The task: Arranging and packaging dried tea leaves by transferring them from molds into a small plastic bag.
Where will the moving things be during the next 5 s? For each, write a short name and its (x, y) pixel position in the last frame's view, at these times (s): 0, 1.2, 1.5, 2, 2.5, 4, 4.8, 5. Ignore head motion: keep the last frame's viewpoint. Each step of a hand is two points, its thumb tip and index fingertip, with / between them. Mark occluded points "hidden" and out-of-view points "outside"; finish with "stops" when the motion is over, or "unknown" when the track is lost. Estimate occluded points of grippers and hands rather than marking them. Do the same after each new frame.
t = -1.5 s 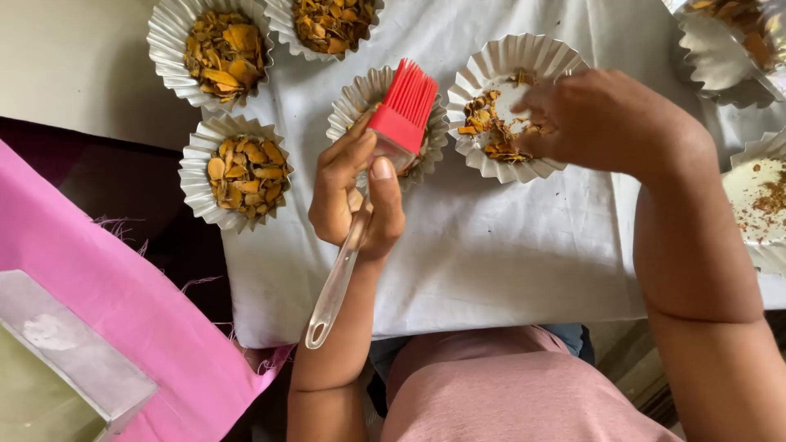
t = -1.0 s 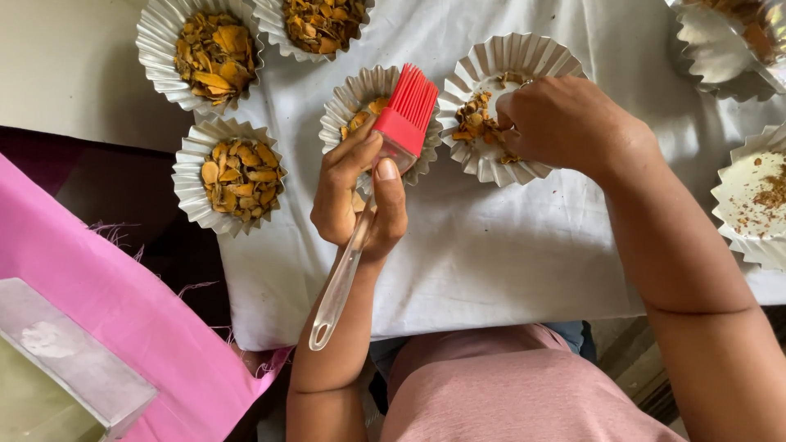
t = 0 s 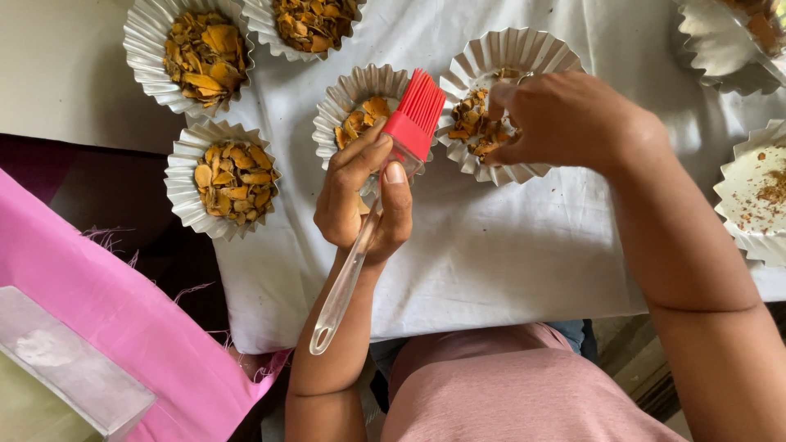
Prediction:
red silicone brush with clear handle: (379, 192) (410, 217) (418, 212) (368, 197) (347, 193) (375, 195) (418, 202) (403, 198)
left hand: (391, 167)/(384, 147) (431, 185)/(436, 166) (443, 174)/(445, 153) (378, 166)/(370, 150) (353, 171)/(338, 151) (386, 164)/(380, 144) (441, 176)/(435, 152) (417, 170)/(405, 150)
right hand: (491, 164)/(502, 120) (513, 135)/(496, 115) (501, 140)/(486, 119) (500, 124)/(490, 111) (443, 110)/(423, 88) (502, 98)/(500, 96) (489, 117)/(485, 117) (494, 112)/(496, 107)

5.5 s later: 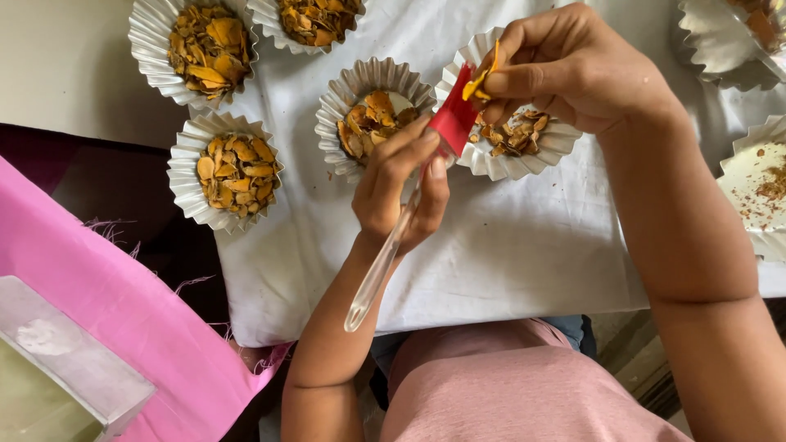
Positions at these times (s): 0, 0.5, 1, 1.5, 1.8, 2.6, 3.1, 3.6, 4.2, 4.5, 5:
red silicone brush with clear handle: (415, 190) (341, 168) (362, 171) (366, 173) (381, 176) (397, 185) (350, 174) (360, 178) (374, 181) (373, 180) (406, 194)
dried orange slice: hidden hidden hidden hidden (496, 108) (475, 85) hidden hidden hidden hidden hidden
left hand: (436, 162)/(431, 141) (342, 147)/(324, 120) (365, 144)/(352, 123) (372, 142)/(361, 120) (391, 145)/(385, 122) (410, 168)/(399, 145) (351, 151)/(337, 132) (364, 149)/(352, 131) (381, 148)/(372, 127) (382, 150)/(373, 127) (424, 173)/(417, 148)
right hand: (496, 90)/(494, 75) (411, 121)/(393, 112) (516, 147)/(552, 128) (520, 105)/(523, 128) (514, 111)/(498, 103) (489, 88)/(458, 74) (434, 119)/(408, 79) (484, 151)/(498, 111) (505, 101)/(516, 108) (503, 102)/(502, 99) (507, 103)/(503, 97)

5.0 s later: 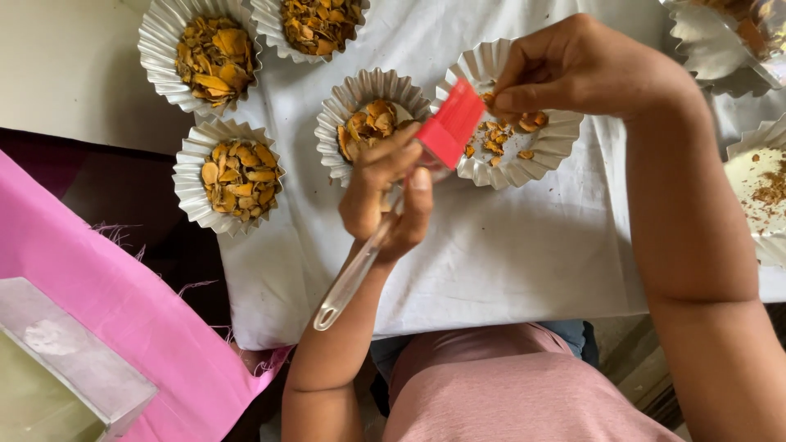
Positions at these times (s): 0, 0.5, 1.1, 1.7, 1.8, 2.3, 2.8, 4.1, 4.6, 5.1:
red silicone brush with clear handle: (403, 196) (414, 216) (341, 180) (351, 182) (353, 182) (364, 185) (378, 186) (350, 181) (360, 183) (369, 185)
dried orange slice: (490, 101) (473, 104) (452, 109) hidden hidden hidden hidden hidden hidden hidden
left hand: (420, 176)/(414, 151) (431, 189)/(431, 171) (348, 162)/(334, 146) (353, 161)/(340, 147) (357, 162)/(344, 148) (369, 162)/(359, 148) (387, 160)/(381, 143) (355, 161)/(341, 144) (364, 158)/(354, 142) (378, 159)/(369, 141)
right hand: (502, 109)/(499, 103) (478, 145)/(473, 140) (460, 116)/(459, 113) (518, 130)/(541, 122) (505, 140)/(502, 86) (518, 114)/(528, 127) (527, 112)/(512, 99) (441, 111)/(431, 101) (473, 130)/(476, 126) (497, 111)/(490, 109)

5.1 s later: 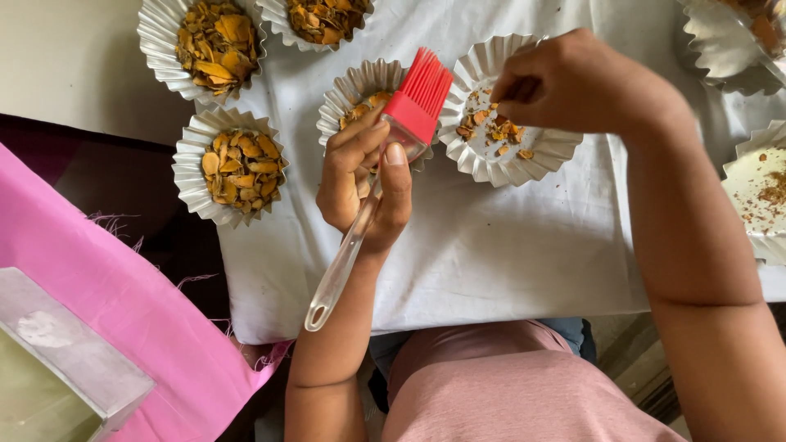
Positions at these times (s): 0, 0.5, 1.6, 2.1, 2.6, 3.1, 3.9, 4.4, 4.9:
red silicone brush with clear handle: (381, 176) (390, 182) (335, 169) (347, 170) (348, 173) (354, 170) (354, 172) (361, 173) (376, 174)
left hand: (391, 149)/(383, 131) (406, 155)/(401, 136) (335, 148)/(319, 129) (352, 145)/(339, 126) (354, 147)/(343, 127) (362, 144)/(353, 126) (362, 146)/(353, 126) (369, 147)/(360, 127) (390, 147)/(385, 126)
right hand: (509, 104)/(502, 102) (528, 115)/(514, 97) (422, 128)/(392, 112) (517, 135)/(507, 118) (535, 84)/(500, 86) (503, 124)/(513, 138) (474, 151)/(476, 98) (480, 117)/(488, 120) (513, 112)/(504, 100)

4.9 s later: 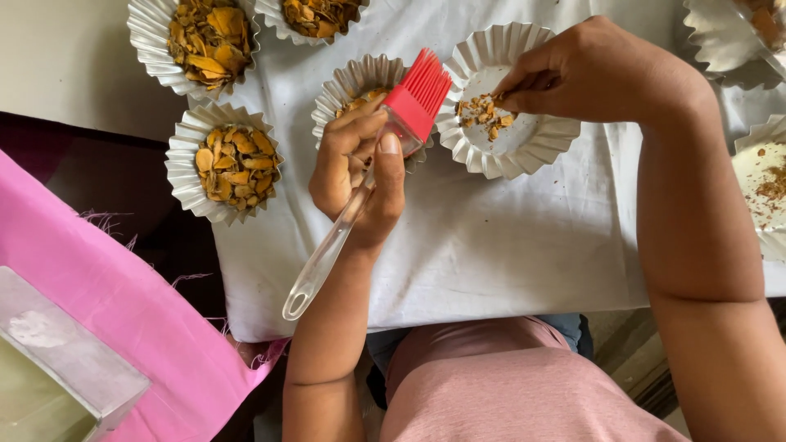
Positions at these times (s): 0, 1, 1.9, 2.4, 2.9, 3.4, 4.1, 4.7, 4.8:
red silicone brush with clear handle: (372, 169) (363, 184) (347, 170) (347, 172) (365, 173) (403, 193) (312, 167) (334, 170) (340, 171)
dried orange slice: hidden hidden hidden hidden (493, 98) (513, 93) hidden hidden hidden
left hand: (386, 142)/(381, 121) (371, 161)/(368, 147) (351, 149)/(339, 131) (354, 147)/(341, 129) (376, 147)/(368, 126) (421, 167)/(418, 148) (301, 156)/(282, 141) (335, 148)/(321, 128) (340, 148)/(328, 127)
right hand: (511, 106)/(502, 94) (489, 104)/(470, 91) (510, 115)/(494, 101) (492, 115)/(504, 124) (504, 102)/(499, 96) (531, 105)/(510, 91) (406, 127)/(385, 98) (515, 147)/(523, 127) (505, 148)/(518, 131)

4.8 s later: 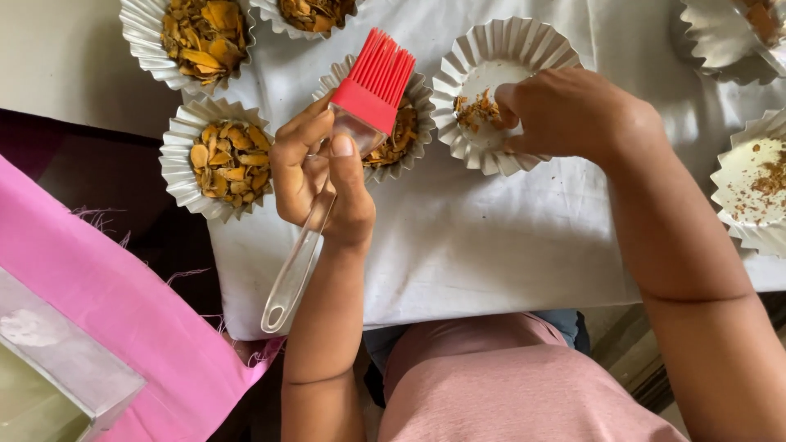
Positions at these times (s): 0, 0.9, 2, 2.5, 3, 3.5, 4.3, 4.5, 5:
red silicone brush with clear handle: (339, 165) (339, 164) (405, 181) (373, 170) (324, 157) (336, 155) (342, 156) (344, 156) (351, 156)
left hand: (339, 142)/(327, 120) (342, 139)/(328, 119) (429, 154)/(429, 133) (389, 142)/(384, 126) (326, 133)/(309, 111) (342, 125)/(327, 105) (351, 127)/(338, 106) (351, 127)/(341, 106) (360, 126)/(350, 105)
right hand: (504, 144)/(517, 126) (472, 126)/(466, 108) (499, 86)/(489, 78) (507, 76)/(502, 65) (418, 87)/(413, 85) (514, 93)/(506, 109) (483, 95)/(502, 109) (479, 143)/(460, 106) (456, 123)/(478, 122)

